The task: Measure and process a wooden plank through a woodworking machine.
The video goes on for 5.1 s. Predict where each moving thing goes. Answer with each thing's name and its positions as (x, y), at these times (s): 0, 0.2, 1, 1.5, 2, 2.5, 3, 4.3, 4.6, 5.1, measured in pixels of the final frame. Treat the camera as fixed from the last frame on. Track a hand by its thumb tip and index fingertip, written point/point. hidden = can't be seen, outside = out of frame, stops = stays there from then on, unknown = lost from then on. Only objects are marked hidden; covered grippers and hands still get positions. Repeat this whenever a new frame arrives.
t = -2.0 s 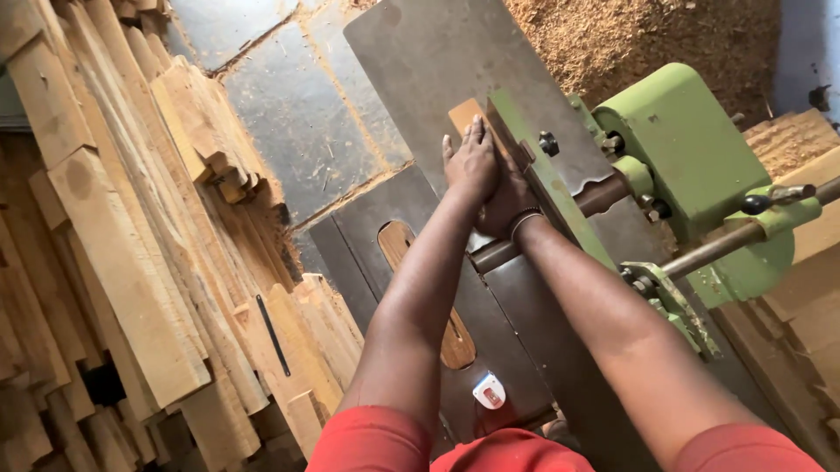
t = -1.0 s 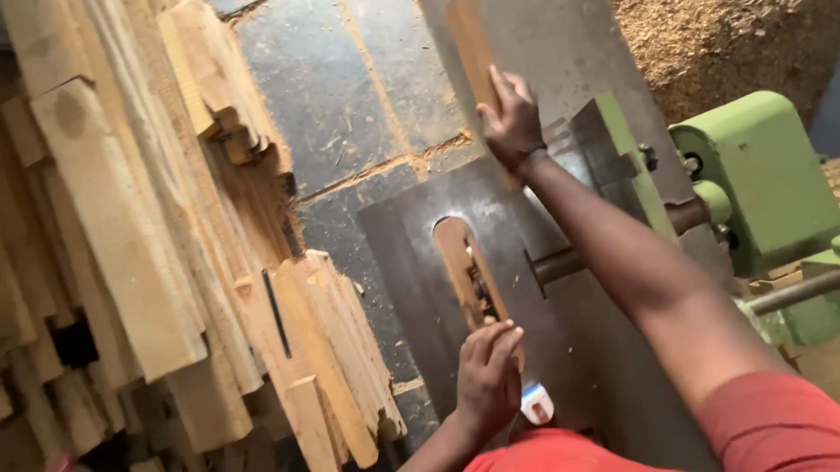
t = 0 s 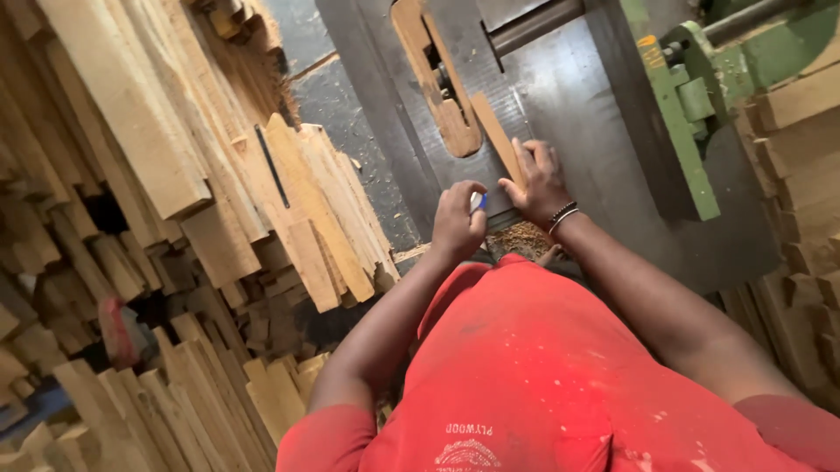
short wooden plank: (514, 164) (515, 168) (515, 168) (516, 161) (514, 160) (501, 126) (491, 126) (488, 132) (502, 127) (529, 164)
small white tape measure: (476, 202) (474, 202) (466, 138) (457, 125) (455, 120) (471, 120) (485, 183) (480, 175) hidden hidden
left hand: (478, 209)/(482, 187) (475, 205)/(478, 185) (468, 139)/(471, 136) (453, 130)/(468, 113) (450, 128)/(463, 110) (475, 121)/(479, 122) (489, 183)/(495, 178) (485, 176)/(489, 173) (456, 155)/(450, 154) (440, 153)/(429, 131)
right hand: (505, 178)/(515, 136) (491, 187)/(487, 175) (500, 127)/(509, 108) (517, 192)/(533, 152) (516, 185)/(526, 157) (498, 163)/(517, 130) (511, 197)/(525, 163) (505, 188)/(514, 157) (549, 191)/(554, 169) (536, 206)/(542, 175)

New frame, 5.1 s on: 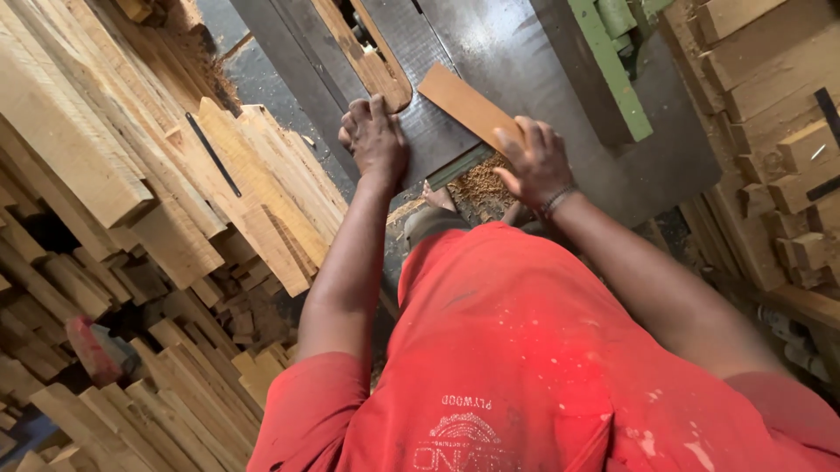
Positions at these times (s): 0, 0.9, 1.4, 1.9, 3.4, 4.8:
short wooden plank: (488, 123) (537, 48) outside outside outside hidden
left hand: (394, 119)/(379, 96) (359, 87)/(328, 74) (348, 84)/(321, 75) (354, 83)/(322, 73) (352, 77)/(321, 68) (349, 66)/(318, 60)
right hand: (501, 167)/(503, 133) (545, 111)/(548, 67) (511, 19)/outside outside outside unknown

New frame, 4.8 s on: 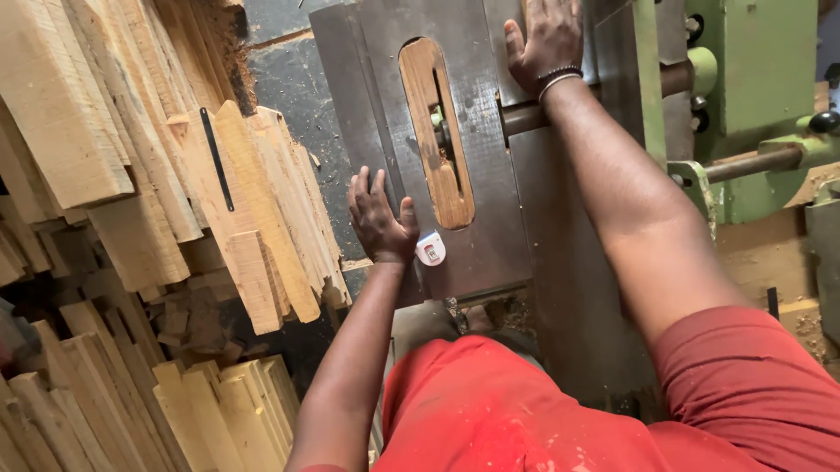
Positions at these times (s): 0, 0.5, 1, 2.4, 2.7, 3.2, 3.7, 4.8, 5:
short wooden plank: hidden outside (483, 173) (495, 227) (495, 227) (494, 223) (489, 209) stops
small white tape measure: (430, 249) (430, 249) (430, 249) (458, 250) (402, 192) (391, 182) (389, 175) (407, 251) (403, 259)
left hand: (409, 196)/(379, 172) (415, 200)/(382, 174) (432, 229)/(406, 201) (484, 268)/(466, 244) (422, 206)/(422, 195) (409, 183)/(403, 182) (403, 177)/(397, 180) (424, 254)/(420, 250) (420, 260)/(415, 256)

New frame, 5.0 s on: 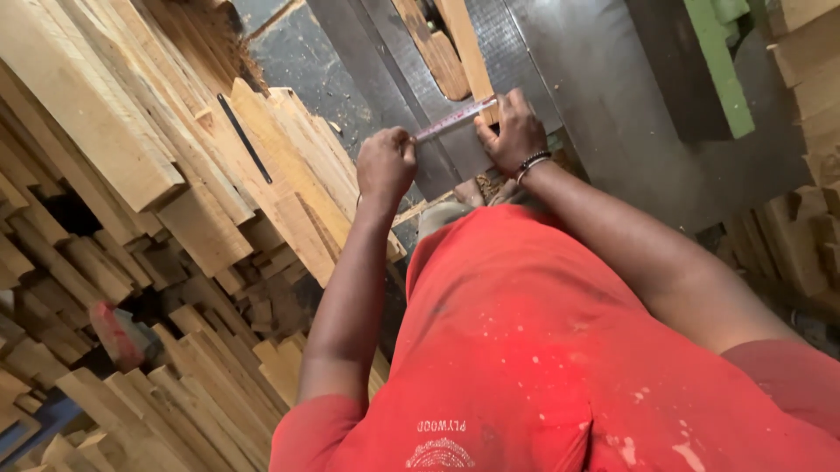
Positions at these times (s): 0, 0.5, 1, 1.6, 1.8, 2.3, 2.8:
short wooden plank: (467, 46) (473, 55) (474, 59) (484, 72) (495, 78) (492, 74) (491, 84)
small white tape measure: (400, 146) (397, 140) (398, 139) (406, 150) (420, 157) (439, 171) (438, 170)
left hand: (411, 136)/(408, 136) (411, 131)/(405, 137) (413, 131)/(406, 137) (414, 134)/(413, 136) (432, 144)/(429, 146) (450, 163)/(445, 163) (449, 164)/(443, 166)
right hand: (476, 117)/(495, 99) (478, 112)/(497, 91) (478, 109)/(497, 87) (505, 129)/(517, 105) (521, 140)/(544, 99) (497, 147)/(530, 92) (518, 131)/(526, 94)

